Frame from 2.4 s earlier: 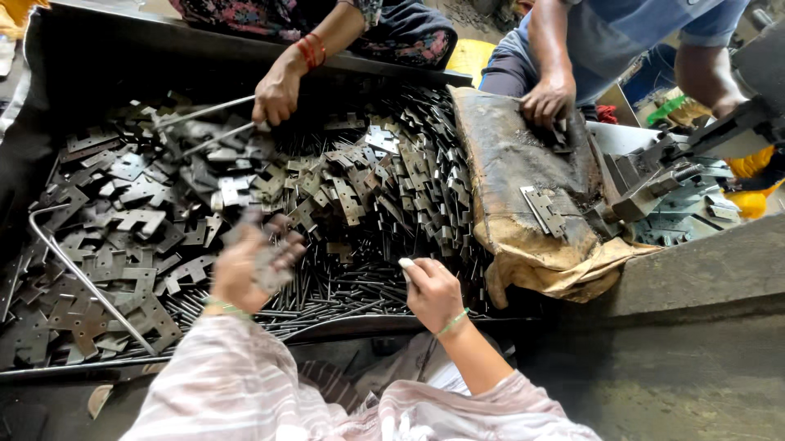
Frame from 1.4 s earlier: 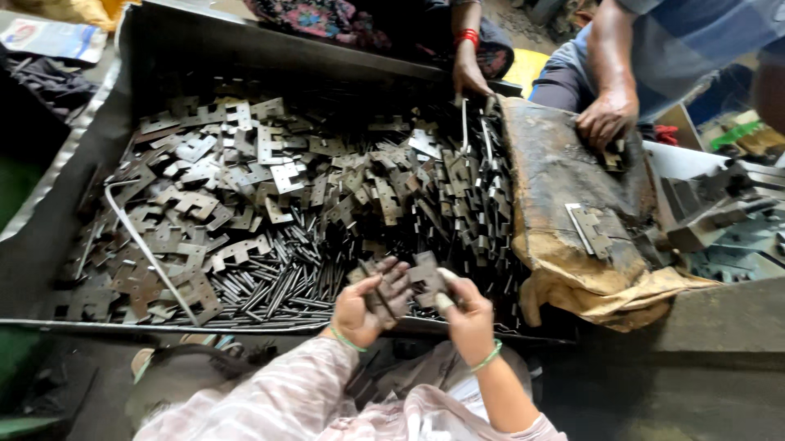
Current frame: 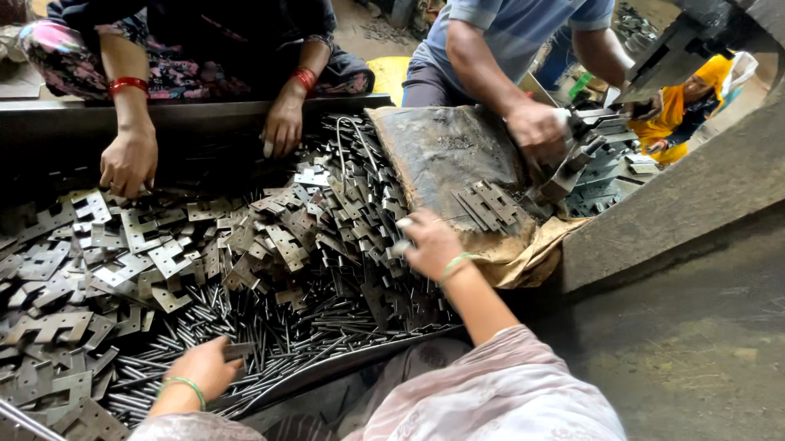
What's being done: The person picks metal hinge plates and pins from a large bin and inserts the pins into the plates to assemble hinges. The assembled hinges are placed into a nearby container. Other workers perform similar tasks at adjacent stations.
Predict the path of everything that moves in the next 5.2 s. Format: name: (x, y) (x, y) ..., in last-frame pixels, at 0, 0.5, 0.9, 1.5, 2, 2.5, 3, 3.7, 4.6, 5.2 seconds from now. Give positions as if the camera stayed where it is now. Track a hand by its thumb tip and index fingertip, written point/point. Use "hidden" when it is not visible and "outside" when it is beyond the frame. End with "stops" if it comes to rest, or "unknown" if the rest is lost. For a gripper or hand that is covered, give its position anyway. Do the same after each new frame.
notched metal hinge plate: (238, 352) (160, 332) (301, 331) (195, 354) (279, 343) (381, 297) (435, 218) (458, 208) stops
notched metal hinge plate: hidden hidden hidden (364, 304) (293, 342) (389, 291) (442, 215) (468, 204) stops
notched metal hinge plate: hidden hidden hidden hidden hidden hidden hidden (228, 348) (230, 355) (183, 385)
notched metal hinge plate: hidden hidden hidden hidden hidden hidden hidden hidden (331, 338) (326, 303)
left hand: (237, 362)/(228, 346) (131, 326)/(150, 299) (299, 340)/(294, 339) (176, 332)/(195, 326) (258, 319)/(294, 309) (130, 373)/(117, 370) (130, 430)/(92, 390) (236, 346)/(242, 337) (243, 363)/(233, 359) (210, 342)/(215, 332)
right hand: (397, 248)/(403, 224) (398, 274)/(389, 253) (405, 269)/(399, 251) (383, 296)/(380, 268) (316, 354)/(295, 322) (394, 303)/(377, 279) (447, 240)/(450, 206) (375, 262)/(374, 247) (358, 322)/(356, 311) (352, 302)/(345, 276)

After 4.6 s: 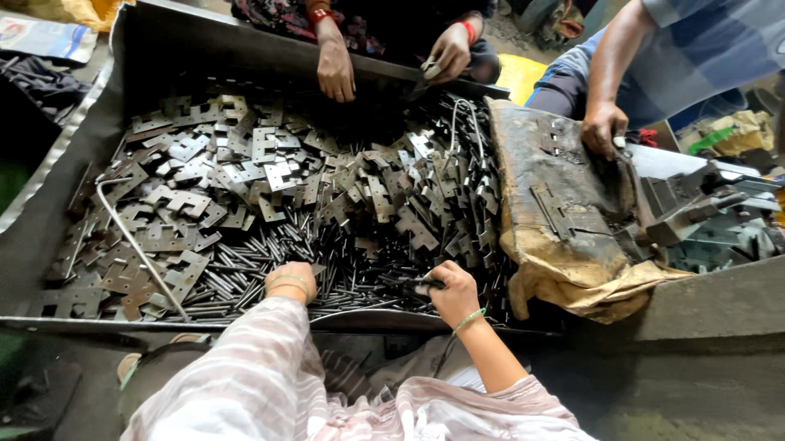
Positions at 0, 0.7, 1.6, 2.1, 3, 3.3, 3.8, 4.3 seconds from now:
notched metal hinge plate: (315, 271) (296, 274) (488, 285) (524, 261) (591, 217) stops
notched metal hinge plate: (420, 283) (429, 249) (494, 286) (532, 262) (602, 217) stops
notched metal hinge plate: hidden hidden hidden hidden (254, 237) (269, 248) (291, 265) (311, 281)
notched metal hinge plate: hidden hidden hidden hidden (420, 289) (439, 283) (479, 304) (432, 285)
left hand: (313, 286)/(305, 280) (305, 254)/(310, 247) (281, 205)/(253, 213) unknown
right hand: (427, 285)/(428, 275) (430, 264)/(430, 240) (499, 296)/(487, 276) (600, 223)/(609, 204) (432, 302)/(431, 292) (450, 289)/(444, 274) (483, 301)/(475, 285) (436, 295)/(432, 269)

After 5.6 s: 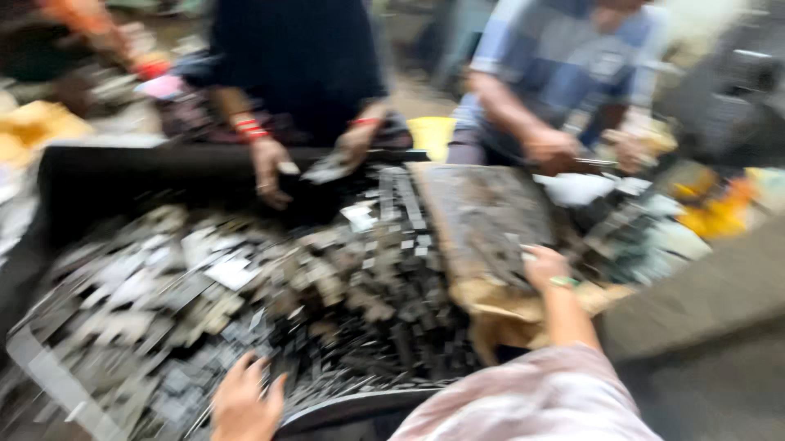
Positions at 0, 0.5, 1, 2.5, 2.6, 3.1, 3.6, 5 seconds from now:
bent U-shaped metal rod: (55, 390) (55, 390) hidden (142, 276) (132, 270) (77, 301) (247, 353) (164, 328)
notched metal hinge plate: (513, 260) (510, 227) hidden hidden hidden hidden hidden hidden
notched metal hinge plate: (519, 260) (515, 224) hidden hidden hidden hidden hidden hidden
left hand: (278, 379)/(261, 361) (171, 402)/(126, 396) (202, 347)/(184, 338) (58, 415)/(21, 415) (59, 417)/(22, 417) (54, 419)/(7, 424) (60, 417)/(20, 419) (48, 416)/(12, 417)

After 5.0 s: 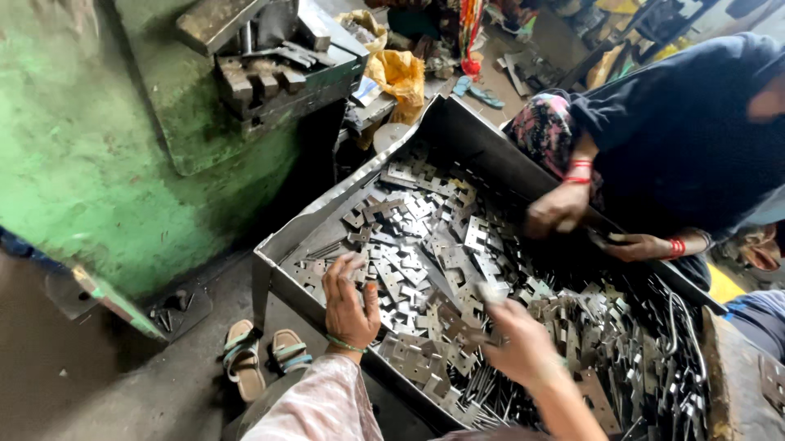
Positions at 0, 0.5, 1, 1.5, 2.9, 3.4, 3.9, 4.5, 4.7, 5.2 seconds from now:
bent U-shaped metal rod: (448, 288) (381, 308) (472, 374) (461, 380) (365, 293) (362, 314) (360, 335) stops
notched metal hinge plate: hidden hidden hidden hidden hidden hidden hidden hidden (508, 357) (643, 428)
left hand: (372, 281)/(360, 261) (360, 278)/(346, 260) (359, 270)/(348, 256) (355, 267)/(351, 255) (444, 365)/(444, 340) (437, 377)/(431, 348) (442, 386)/(434, 349) (429, 360)/(433, 339) (432, 340)/(429, 338) (467, 357)/(471, 330)
right hand: (477, 341)/(480, 298) (435, 358)/(415, 313) outside/(511, 398) outside/(514, 417) (407, 348)/(412, 300) (425, 358)/(437, 322) outside/(585, 438) outside/(568, 427) (543, 414)/(560, 400) (555, 417)/(558, 404)

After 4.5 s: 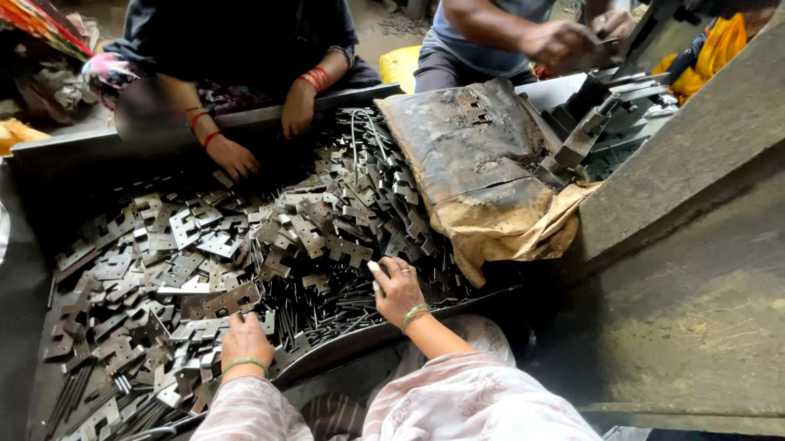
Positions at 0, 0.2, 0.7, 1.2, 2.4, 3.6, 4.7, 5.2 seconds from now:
notched metal hinge plate: hidden (200, 332) (213, 319) (341, 294) (332, 307) (483, 187) (483, 187) hidden
notched metal hinge plate: hidden hidden (343, 256) (390, 289) (353, 302) (498, 180) (498, 180) hidden
notched metal hinge plate: hidden hidden hidden hidden hidden (283, 320) (281, 312) (328, 322)
notched metal hinge plate: hidden hidden hidden hidden hidden (403, 247) (429, 267) (351, 303)
steel hinge pin: hidden hidden hidden hidden hidden hidden (318, 308) (336, 321)
left hand: (268, 339)/(254, 324) (245, 332)/(245, 331) (217, 345)/(213, 318) (355, 304)/(345, 302) (359, 311)/(358, 294) (281, 316)/(279, 311) (288, 309)/(290, 308) (298, 306)/(318, 292)
right hand: (376, 285)/(370, 265) (355, 276)/(353, 254) (363, 267)/(356, 258) (401, 289)/(394, 279) (385, 304)/(374, 280) (417, 236)/(422, 210) (447, 275)/(445, 250) (370, 320)/(356, 299)

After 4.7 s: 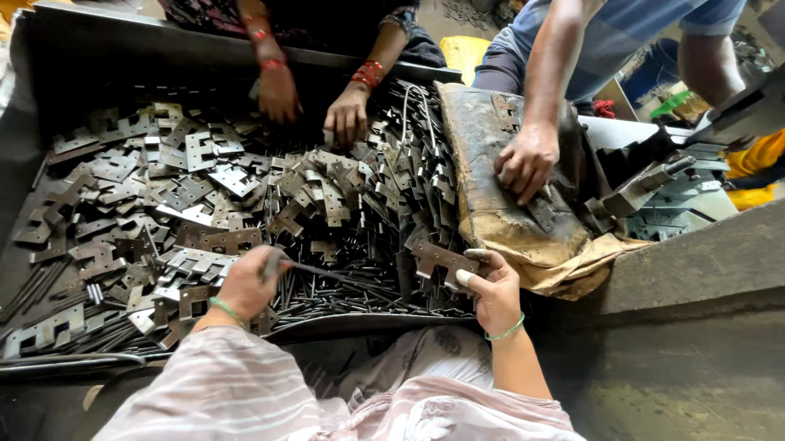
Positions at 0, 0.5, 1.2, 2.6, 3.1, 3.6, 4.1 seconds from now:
notched metal hinge plate: (275, 262) (324, 288) hidden hidden hidden hidden hidden
notched metal hinge plate: (442, 263) (354, 276) hidden hidden hidden hidden hidden
notched metal hinge plate: hidden hidden hidden (325, 282) (269, 278) (397, 262) hidden
notched metal hinge plate: hidden hidden hidden (386, 276) (371, 262) (404, 260) hidden
steel hinge pin: (313, 269) (332, 289) hidden hidden hidden hidden hidden
left hand: (282, 262)/(284, 261) (298, 263)/(323, 255) (275, 279)/(264, 270) (308, 291)/(314, 285) (279, 258)/(286, 254) (283, 327)/(281, 297) (236, 294)/(235, 279)
right hand: (458, 277)/(462, 251) (369, 299)/(362, 274) (538, 195)/(548, 168) (403, 276)/(398, 250) (374, 267)/(374, 231) (410, 272)/(403, 248) (527, 202)/(534, 174)

